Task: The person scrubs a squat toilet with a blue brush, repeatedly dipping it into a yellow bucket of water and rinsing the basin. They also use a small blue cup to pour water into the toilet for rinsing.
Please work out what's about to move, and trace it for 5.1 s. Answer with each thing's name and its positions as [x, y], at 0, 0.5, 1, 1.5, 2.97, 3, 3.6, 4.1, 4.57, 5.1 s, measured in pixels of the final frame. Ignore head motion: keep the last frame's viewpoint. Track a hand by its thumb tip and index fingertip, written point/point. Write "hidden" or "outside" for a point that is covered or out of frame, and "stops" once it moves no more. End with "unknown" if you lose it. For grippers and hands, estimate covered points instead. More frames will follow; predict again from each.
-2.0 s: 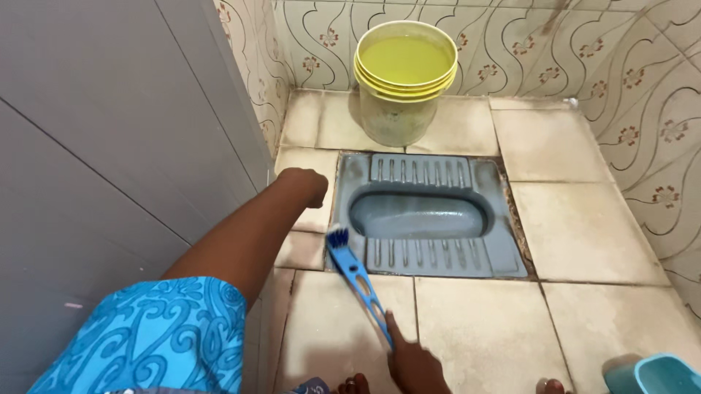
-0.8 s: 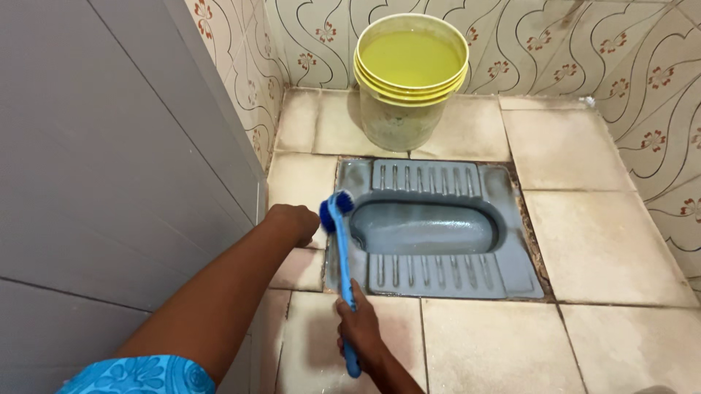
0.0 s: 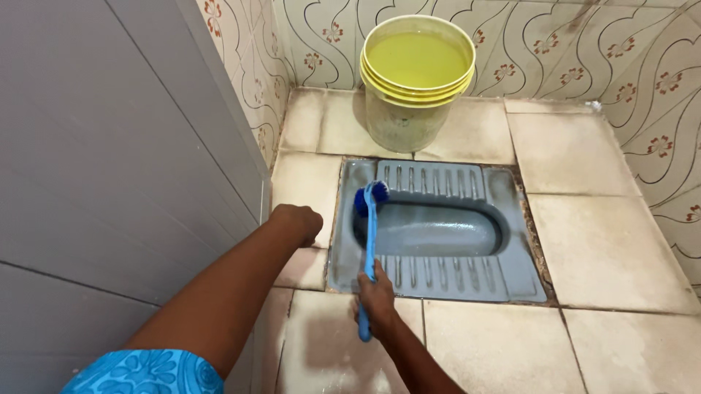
blue toilet brush: [370, 252] [366, 261] [359, 256] [358, 257] [388, 202] [385, 203] [361, 255] [372, 222] [330, 296] [351, 336]
left hand: [301, 241]/[304, 235] [301, 243]/[304, 236] [299, 242]/[303, 236] [302, 241]/[304, 235] [303, 239]/[306, 233] [303, 238]/[306, 232] [297, 229]/[300, 225] [278, 206]/[275, 203] [279, 209]/[280, 206] [282, 210]/[284, 206]
right hand: [357, 276]/[365, 259] [355, 277]/[359, 271] [347, 272]/[349, 266] [345, 279]/[356, 263] [389, 234]/[397, 207] [384, 234]/[392, 207] [377, 302]/[381, 279] [379, 249]/[381, 239] [372, 335]/[369, 306] [407, 367]/[394, 332]

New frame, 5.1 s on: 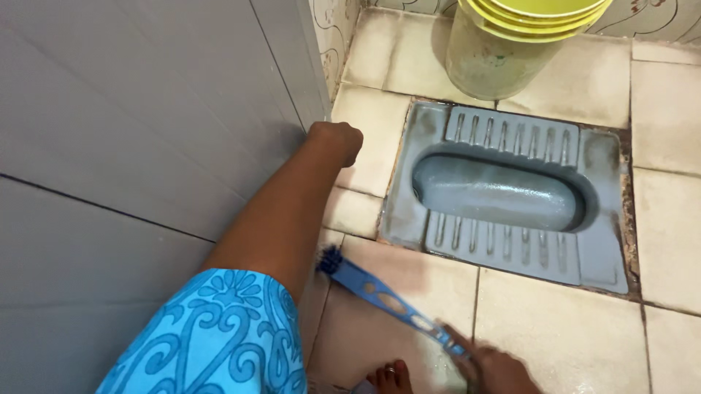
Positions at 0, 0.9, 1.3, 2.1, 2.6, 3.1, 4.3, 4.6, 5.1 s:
blue toilet brush: [394, 304] [442, 170] [570, 195] [520, 206] [442, 250] [435, 297] [550, 382] [489, 355] [436, 341]
left hand: [343, 158]/[345, 154] [345, 167]/[348, 163] [346, 165]/[349, 161] [343, 172]/[345, 168] [351, 171]/[353, 166] [351, 175]/[354, 171] [387, 210]/[390, 200] [390, 218]/[393, 210] [381, 229]/[381, 227]
right hand: [451, 352]/[443, 312] [446, 215]/[459, 195] [564, 235]/[583, 222] [509, 232]/[519, 225] [459, 305]/[470, 284] [472, 370]/[476, 337] outside outside outside

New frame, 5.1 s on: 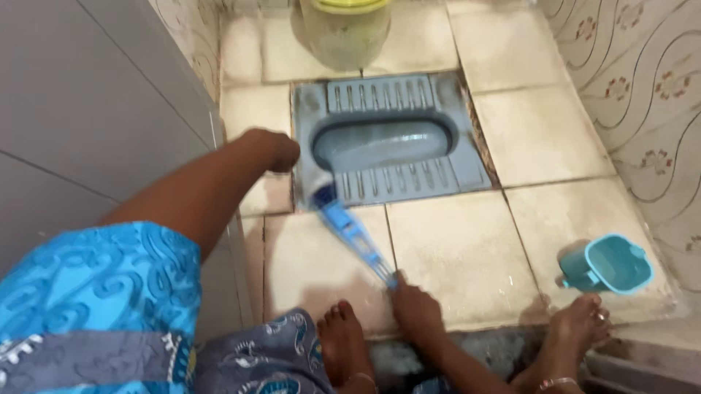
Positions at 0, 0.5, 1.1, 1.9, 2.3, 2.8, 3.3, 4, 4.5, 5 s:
blue toilet brush: [365, 247] [417, 229] [531, 222] [559, 191] [522, 129] [388, 121] [555, 110] [409, 116] [383, 142] [349, 209]
left hand: [283, 170]/[285, 171] [289, 173]/[290, 171] [289, 173]/[291, 172] [287, 179]/[286, 176] [281, 174]/[280, 172] [279, 171]/[277, 171] [281, 170]/[278, 167] [280, 160]/[279, 159] [267, 162]/[267, 160] [267, 159]/[265, 155]
right hand: [399, 290]/[409, 273] [424, 271]/[434, 257] [502, 238]/[509, 248] [532, 208]/[554, 202] [536, 148]/[550, 143] [397, 145]/[403, 148] [511, 140]/[519, 136] [422, 149]/[418, 144] [387, 159]/[397, 157] [374, 237]/[382, 236]

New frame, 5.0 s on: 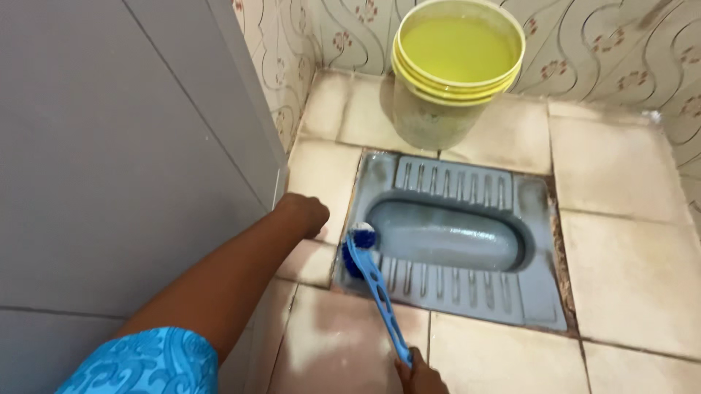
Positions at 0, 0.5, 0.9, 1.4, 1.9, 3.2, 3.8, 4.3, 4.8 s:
blue toilet brush: [382, 300] [378, 284] [388, 241] [338, 302] [374, 204] [540, 179] [515, 152] [655, 261] [655, 344]
left hand: [312, 237]/[312, 229] [303, 239]/[306, 234] [302, 238]/[307, 234] [300, 227]/[305, 219] [297, 227]/[303, 214] [383, 145]/[410, 121] [430, 169]/[435, 140] [390, 214]/[402, 196] [445, 273]/[450, 248]
right hand: [401, 346]/[410, 344] [387, 303]/[401, 297] [391, 266]/[403, 254] [362, 368]/[370, 321] [382, 237]/[392, 219] [536, 207]/[551, 204] [527, 175]/[533, 174] [637, 291]/[647, 295] [618, 366]/[628, 370]

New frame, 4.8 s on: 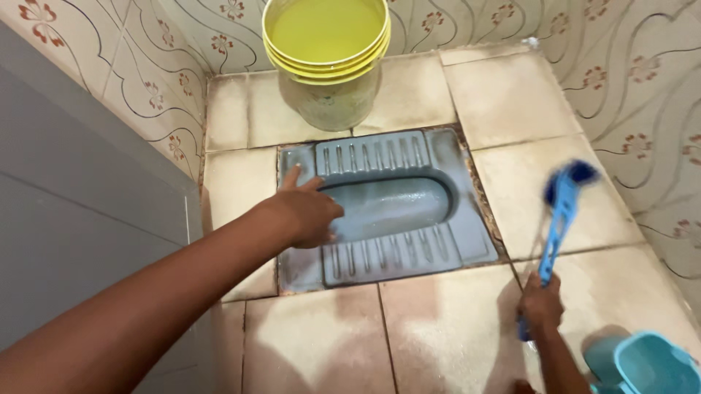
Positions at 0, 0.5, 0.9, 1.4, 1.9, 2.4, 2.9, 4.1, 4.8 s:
blue toilet brush: [554, 241] [564, 336] [501, 327] [530, 310] [545, 313] outside outside [514, 325] [525, 324]
small light-blue plastic mug: [646, 367] [646, 367] [646, 367] [654, 367] [654, 324] [644, 336] outside [598, 342] [665, 348]
left hand: [332, 242]/[338, 218] [477, 307]/[458, 278] [482, 357]/[476, 373] [514, 346]/[493, 346] [517, 346]/[490, 356] outside outside [493, 357]/[459, 385] [517, 378]/outside
right hand: [530, 271]/[543, 270] [519, 353]/[521, 350] [485, 357]/[474, 347] [598, 346]/[631, 353] outside outside outside [641, 359]/[643, 342] [498, 336]/[493, 334]

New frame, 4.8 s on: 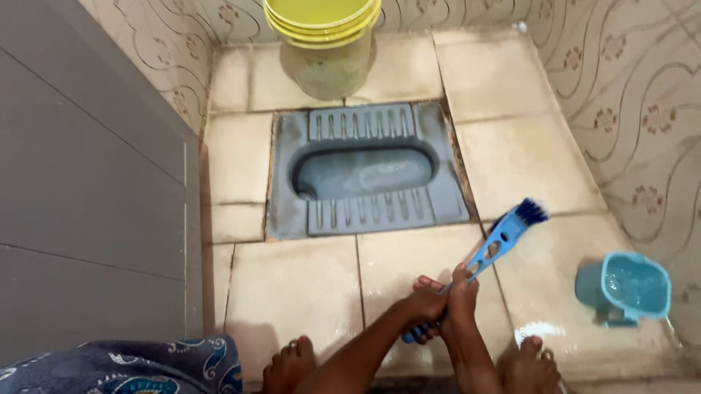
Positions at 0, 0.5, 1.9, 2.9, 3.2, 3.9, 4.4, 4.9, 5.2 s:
blue toilet brush: [480, 263] [521, 271] [465, 268] [279, 260] [289, 241] [327, 246] [301, 220] [300, 225] [307, 273]
left hand: [467, 299]/[450, 329] [398, 228]/[383, 223] [249, 220]/[235, 211] [223, 223]/[226, 213] [219, 212]/[227, 204] [216, 206]/[224, 202] [217, 207]/[224, 201] [220, 205]/[229, 201] [222, 203]/[235, 198]
right hand: [458, 278]/[456, 280] [496, 284]/[502, 287] [442, 299]/[464, 286] [291, 298]/[306, 276] [302, 274]/[315, 253] [337, 275]/[345, 255] [299, 233]/[307, 224] [298, 244]/[307, 235] [335, 316]/[339, 278]

